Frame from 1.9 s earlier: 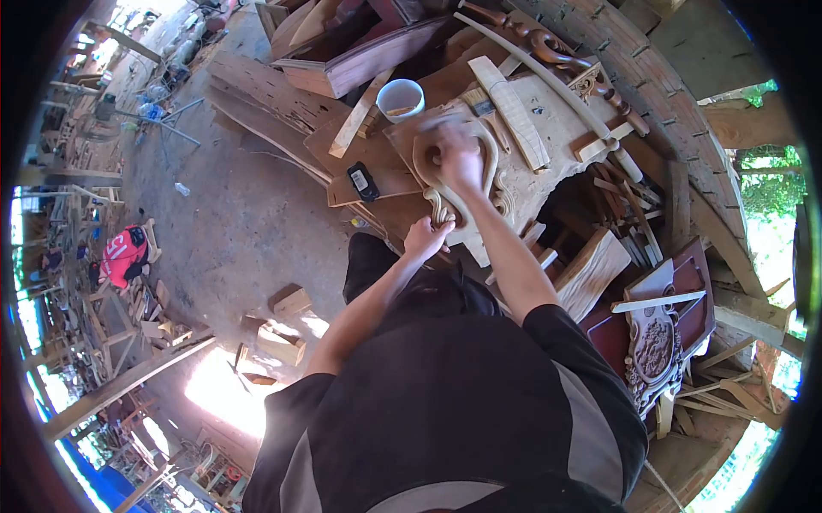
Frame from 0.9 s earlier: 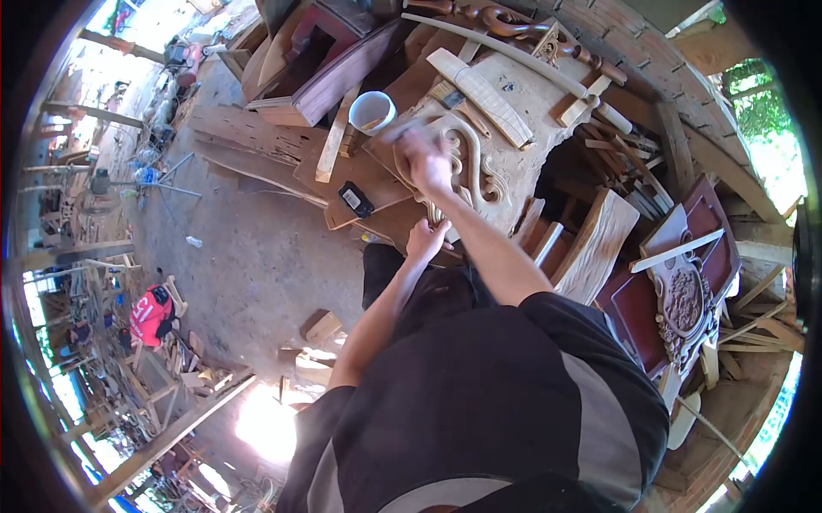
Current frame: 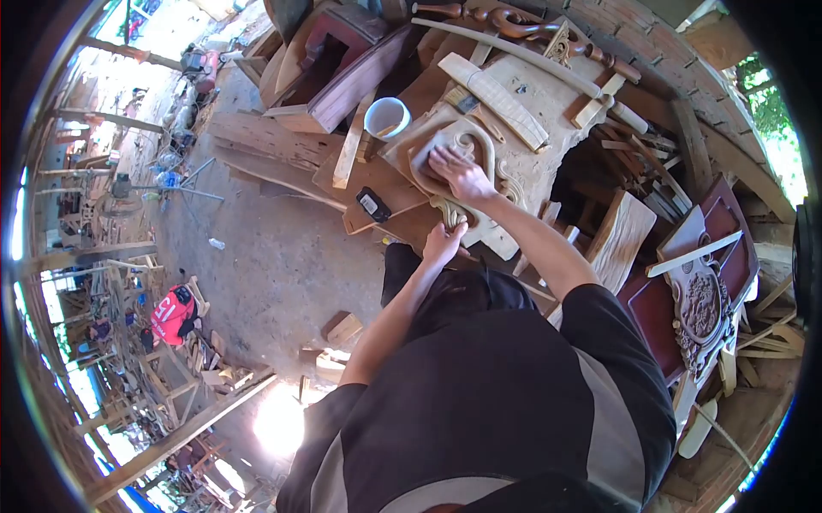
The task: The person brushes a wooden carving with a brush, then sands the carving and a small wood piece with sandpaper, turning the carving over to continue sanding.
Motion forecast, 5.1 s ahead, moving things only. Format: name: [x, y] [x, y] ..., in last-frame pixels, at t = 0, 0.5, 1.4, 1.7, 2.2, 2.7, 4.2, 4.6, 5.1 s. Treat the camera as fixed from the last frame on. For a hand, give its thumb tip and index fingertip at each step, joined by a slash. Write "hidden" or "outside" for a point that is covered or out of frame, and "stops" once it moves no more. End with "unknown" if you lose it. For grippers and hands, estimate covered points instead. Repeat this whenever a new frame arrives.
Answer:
light wooden scroll carving: [462, 173] [462, 174] [464, 177] [463, 187] [458, 198] [454, 170] stops
grey sandpaper pad: [430, 154] [410, 162] [496, 203] [529, 191] [511, 163] [416, 172] [413, 173] [416, 180] [463, 129]
left hand: [465, 224]/[454, 233] [464, 225]/[452, 234] [439, 157]/[424, 138] [426, 176]/[413, 164] [412, 210]/[393, 208] [436, 205]/[435, 217] stops
right hand: [452, 168]/[439, 154] [430, 181]/[414, 170] [503, 229]/[494, 205] [524, 208]/[529, 191] [511, 171]/[512, 160] [440, 196]/[424, 179] [434, 191]/[420, 181] [441, 195]/[424, 192] [461, 156]/[460, 135]

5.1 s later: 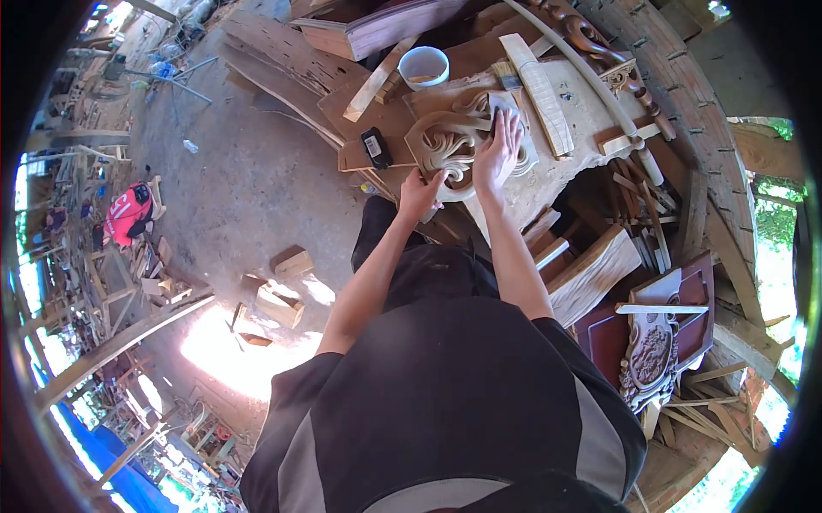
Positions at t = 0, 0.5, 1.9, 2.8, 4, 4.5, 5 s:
light wooden scroll carving: [469, 144] [475, 141] [465, 144] [464, 145] [465, 143] [468, 147] [452, 129]
grey sandpaper pad: [502, 109] [435, 121] [495, 114] [494, 85] [502, 89] [494, 100] [509, 80]
left hand: [443, 173]/[432, 178] [446, 173]/[434, 177] [446, 172]/[432, 178] [446, 172]/[433, 177] [445, 172]/[428, 169] [447, 174]/[427, 167] [415, 155]/[398, 145]
right hand: [490, 133]/[497, 113] [450, 145]/[438, 128] [504, 142]/[499, 124] [496, 106]/[492, 88] [496, 110]/[492, 94] [509, 118]/[507, 104] [521, 108]/[516, 87]

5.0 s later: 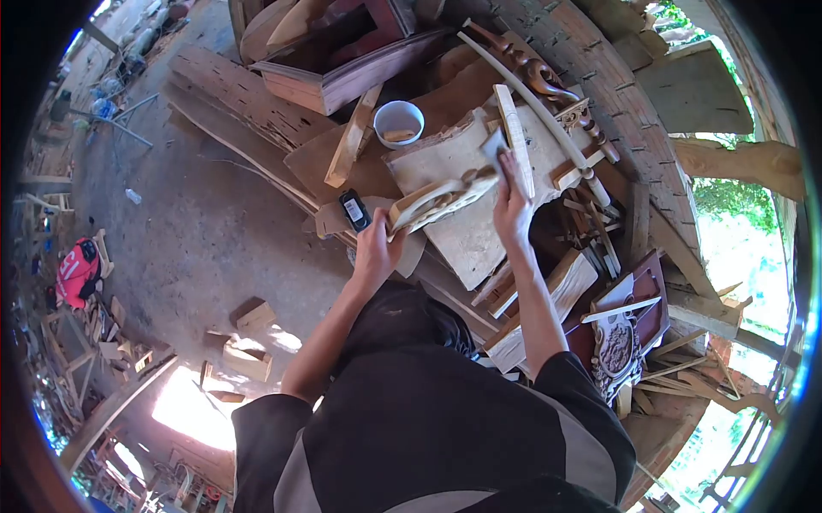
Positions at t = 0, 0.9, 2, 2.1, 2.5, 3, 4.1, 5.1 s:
light wooden scroll carving: [444, 199] [469, 207] [435, 195] [430, 192] [437, 188] [437, 189] [443, 189] [447, 189]
grey sandpaper pad: [496, 149] [529, 167] [453, 199] [468, 189] [470, 151] [457, 136] [414, 173] [401, 201]
left hand: [407, 224]/[391, 216] [425, 238]/[417, 226] [404, 241]/[418, 216] [421, 250]/[425, 211] [435, 216]/[420, 176] [433, 216]/[421, 177] [395, 207]/[394, 205] [398, 223]/[400, 212]
right hand: [506, 175]/[503, 157] [530, 190]/[529, 178] [458, 221]/[459, 202] [473, 212]/[475, 193] [466, 176]/[473, 157] [460, 161]/[463, 140] [431, 203]/[427, 180] [424, 216]/[409, 195]

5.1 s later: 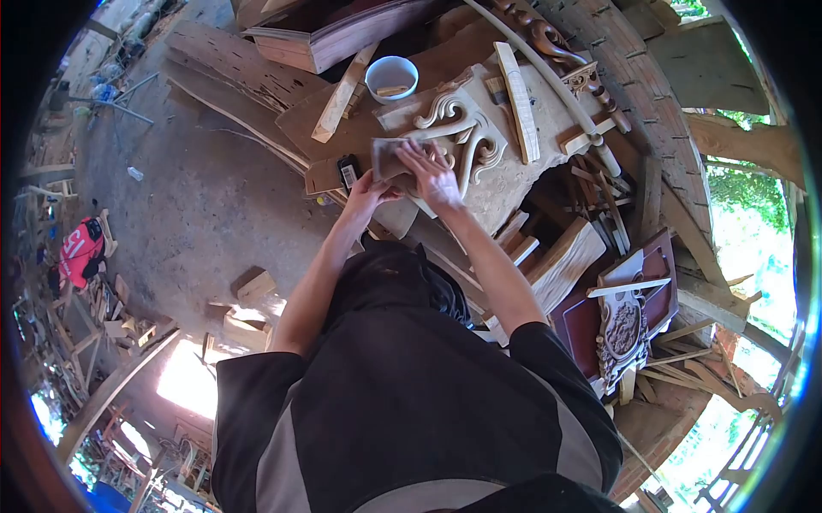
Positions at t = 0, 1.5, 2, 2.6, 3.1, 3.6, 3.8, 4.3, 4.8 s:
grey sandpaper pad: [392, 156] [402, 101] [400, 113] [444, 153] [520, 217] [468, 178] [490, 153] [499, 139] [436, 206]
left hand: [390, 181]/[393, 170] [405, 177]/[392, 170] [406, 181]/[394, 175] stops
right hand: [417, 173]/[400, 149] [419, 129]/[414, 108] [417, 131]/[410, 114] [452, 178]/[450, 161] [517, 224]/[520, 223] [480, 206]/[488, 185] [493, 179]/[495, 156] [498, 164]/[500, 143] [451, 231]/[447, 210]

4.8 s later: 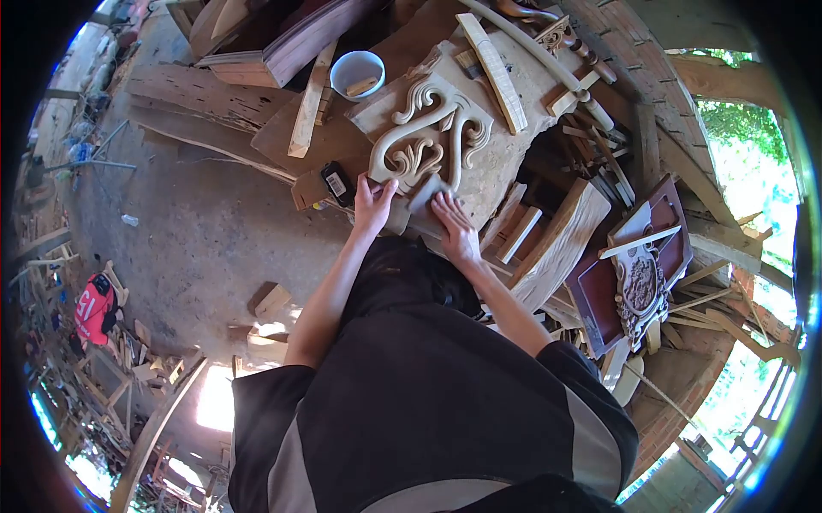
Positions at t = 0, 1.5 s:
grey sandpaper pad: [429, 195] [491, 162]
right hand: [449, 218]/[441, 198] [488, 93]/[498, 93]

